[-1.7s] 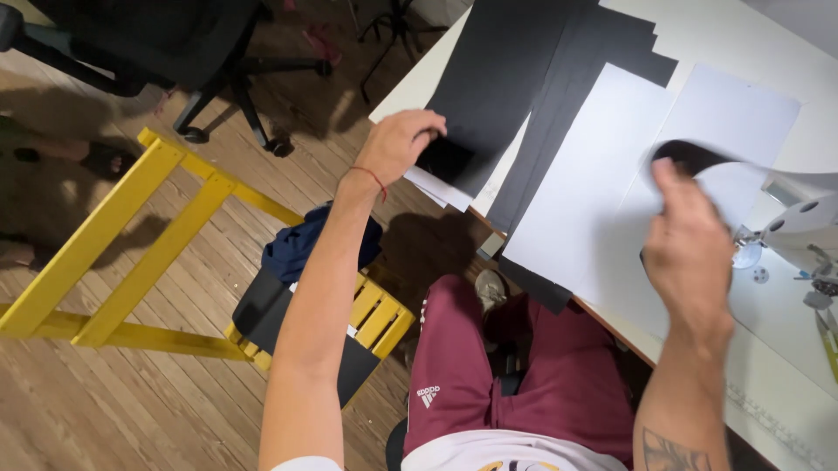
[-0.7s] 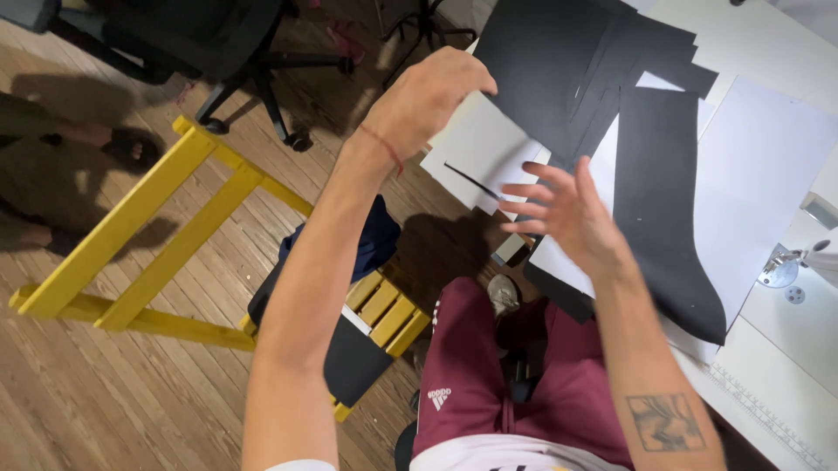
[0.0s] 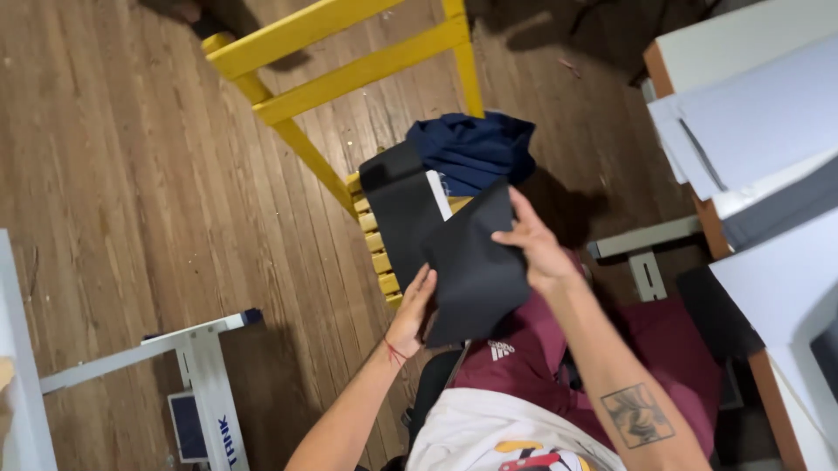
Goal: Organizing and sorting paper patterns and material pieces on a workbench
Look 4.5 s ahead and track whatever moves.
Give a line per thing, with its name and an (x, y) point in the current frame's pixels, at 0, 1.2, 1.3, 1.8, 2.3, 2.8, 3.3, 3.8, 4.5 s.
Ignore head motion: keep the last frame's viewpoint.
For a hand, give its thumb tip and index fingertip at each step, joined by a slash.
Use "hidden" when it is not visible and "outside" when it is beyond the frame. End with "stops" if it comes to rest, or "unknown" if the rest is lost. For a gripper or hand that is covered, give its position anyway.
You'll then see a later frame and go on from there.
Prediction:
wide black material piece: (474, 266) (417, 235) (432, 232) (517, 233) stops
long black material strip: (828, 360) (828, 360) (828, 360) (828, 360) outside outside (834, 312) outside outside
white paper pattern strip: (792, 288) (792, 288) (792, 288) (792, 288) outside (813, 239) (752, 283) (777, 251) outside
stack of black material strips: (786, 207) (786, 207) (786, 207) (786, 207) (786, 207) (786, 207) (786, 207) outside outside
left hand: (431, 270)/(431, 265) (387, 223)/(362, 205) (404, 213)/(386, 189) (753, 272)/(729, 232) (752, 277)/(774, 239) (781, 279)/(788, 243) (758, 347)/(764, 298) (778, 267)/(773, 227) (752, 255)/(767, 227)
right hand: (494, 235)/(505, 186) (454, 270)/(458, 244) (483, 271)/(481, 248) (704, 298)/(808, 262) outside (771, 389)/outside outside outside outside

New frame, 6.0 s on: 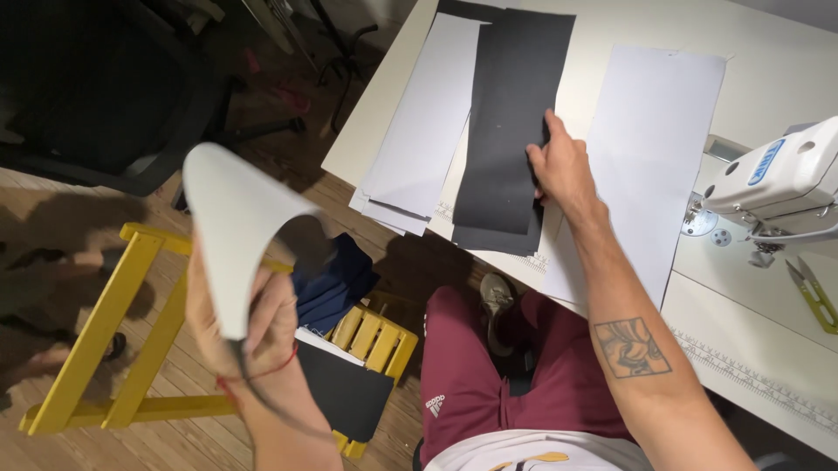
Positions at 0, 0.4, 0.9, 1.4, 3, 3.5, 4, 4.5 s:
long black material strip: (304, 242) (486, 348) (475, 250) stops
white paper pattern strip: (236, 216) (522, 220) (516, 127) stops
white paper pattern strip: (424, 115) (424, 115) (431, 96) (404, 110) (620, 235) (556, 206) (552, 149) (552, 149)
black material strip: (465, 9) (465, 9) (465, 9) (420, 17) (392, 116) (384, 94) (394, 104) (396, 66)
stack of white paper strips: (389, 217) (389, 217) (389, 217) (398, 221) (370, 204) stops
left hand: (211, 257)/(211, 213) (488, 232)/(488, 198) (443, 162)/(418, 128) (427, 180)/(392, 148) (424, 209)/(367, 186) (376, 193)/(371, 182) (372, 190)/(368, 188) (397, 153)/(399, 137)
right hand: (538, 147)/(548, 111) (652, 131)/(538, 138) (530, 94)/(589, 32) (474, 154)/(481, 109) (708, 211)/(714, 204) (625, 164)/(681, 113) (510, 225)/(499, 181) (508, 239)/(491, 184)

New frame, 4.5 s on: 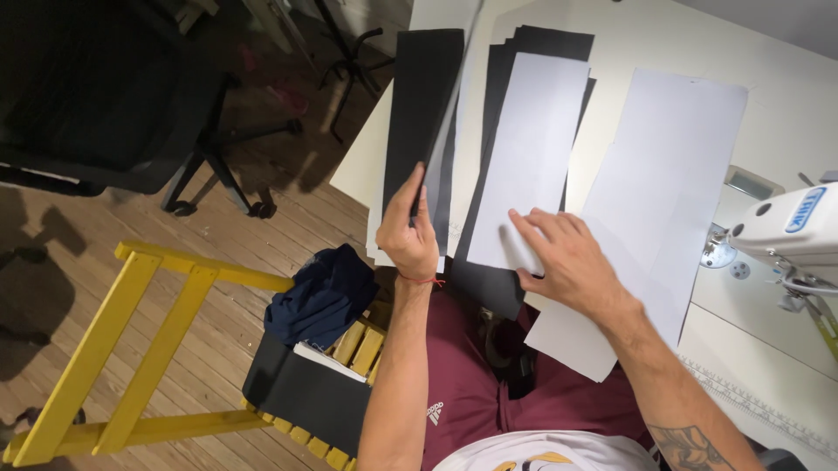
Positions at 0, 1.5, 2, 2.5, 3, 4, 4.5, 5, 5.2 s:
white paper pattern strip: (530, 160) (681, 424) (541, 294) (549, 217) (563, 183) (664, 314) (663, 285) (662, 259) (662, 249)
black material strip: (443, 118) (571, 129) (571, 129) (571, 129) (571, 129) (571, 129) hidden hidden hidden
black material strip: (414, 118) (414, 118) (414, 118) (414, 118) (414, 118) (461, 207) (522, 189) (542, 159) (542, 159)
left hand: (421, 186)/(424, 171) (540, 260)/(556, 238) (518, 269)/(501, 198) (519, 168)/(487, 123) (512, 156)/(495, 106) (460, 256)/(482, 246) (547, 73)/(548, 67) (564, 99)/(565, 87) (522, 245)/(495, 272)
right hand: (524, 270)/(511, 215) (725, 408)/(719, 428) (565, 267)/(560, 261) (593, 179)/(606, 167) (610, 144)/(624, 135) (750, 299)/(700, 309) unknown

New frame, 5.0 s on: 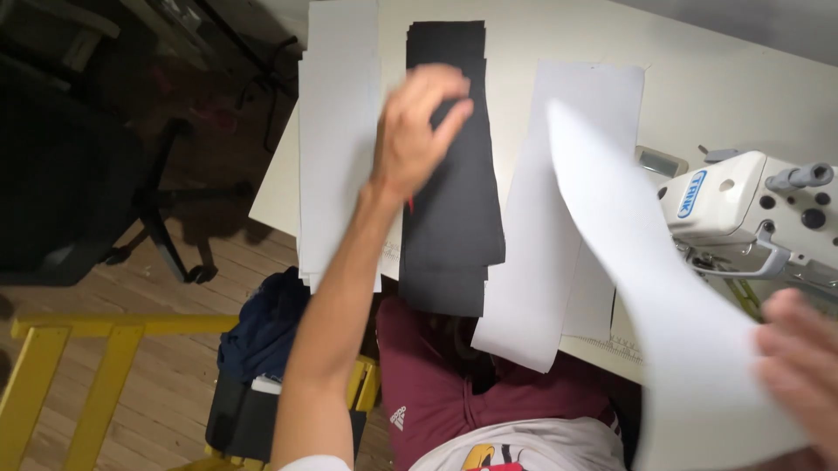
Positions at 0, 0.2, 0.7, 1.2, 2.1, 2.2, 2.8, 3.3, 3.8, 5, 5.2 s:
white paper pattern strip: (579, 259) (578, 249) (591, 247) (604, 265) (608, 263) (608, 297) (557, 368) (573, 338) (557, 276) hidden hidden
white paper pattern strip: (537, 249) (537, 249) (546, 322) (555, 345) (566, 385) (554, 374) (540, 405) (595, 405) (534, 315) hidden hidden
stack of white paper strips: (338, 144) (338, 144) (338, 144) (338, 144) (338, 144) (338, 144) (338, 144) (338, 144) (338, 144) (315, 220) (323, 226)
left hand: (465, 108)/(463, 98) (449, 262)/(429, 293) (519, 369)/(513, 369) (515, 359)/(510, 339) (515, 414)/(489, 385) (520, 424)/(486, 378) (534, 436)/(516, 391) outside (450, 388)/(444, 367) (378, 298)/(373, 290) (377, 300)/(372, 288)

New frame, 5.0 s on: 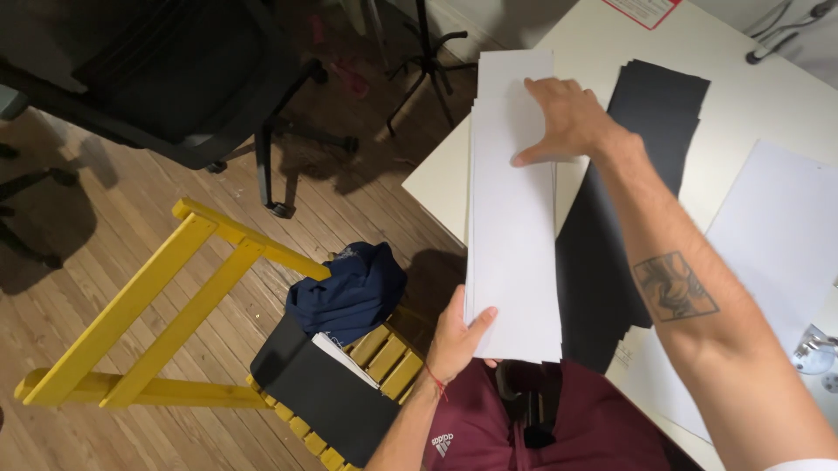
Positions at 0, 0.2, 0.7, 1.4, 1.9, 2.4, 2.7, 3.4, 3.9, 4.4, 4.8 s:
stack of white paper strips: (513, 216) (515, 226) (515, 237) (514, 255) (511, 189) (518, 180) (522, 179) (505, 186) (505, 186) (517, 180) (519, 176)
white paper pattern strip: hidden hidden hidden (503, 144) (514, 345) (506, 340) (496, 350) (432, 422) (531, 225) (518, 186) hidden
left hand: (495, 309)/(487, 297) (494, 310)/(486, 295) (495, 309)/(488, 292) (503, 331)/(490, 292) (495, 317)/(496, 299) (488, 315)/(484, 295) (473, 343)/(471, 316) (366, 429)/(357, 359) (483, 289)/(472, 270) (475, 260)/(463, 243) (473, 263)/(441, 231)
right hand: (517, 163)/(527, 81) (520, 166)/(531, 100) (533, 173)/(538, 146) (570, 282)/(527, 278) (515, 111)/(524, 79) (530, 105)/(554, 61) (538, 106)/(580, 39) (469, 365)/(432, 346) (541, 170)/(556, 148) (536, 138)/(581, 84) (551, 118)/(578, 80)

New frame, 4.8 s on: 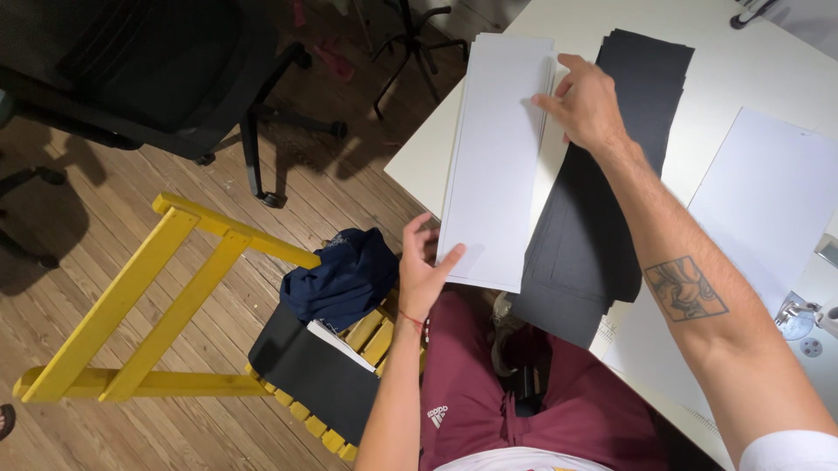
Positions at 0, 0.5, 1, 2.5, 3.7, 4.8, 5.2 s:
stack of white paper strips: (498, 161) (482, 164) (466, 173) (570, 109) outside outside outside
left hand: (459, 249)/(427, 217) (460, 241)/(438, 230) (418, 245)/(404, 236) (517, 69)/outside outside outside outside
right hand: (534, 99)/(561, 58) (493, 72)/(512, 48) (518, 86)/(525, 57) (546, 95)/(552, 53) outside (655, 433)/(627, 428) outside

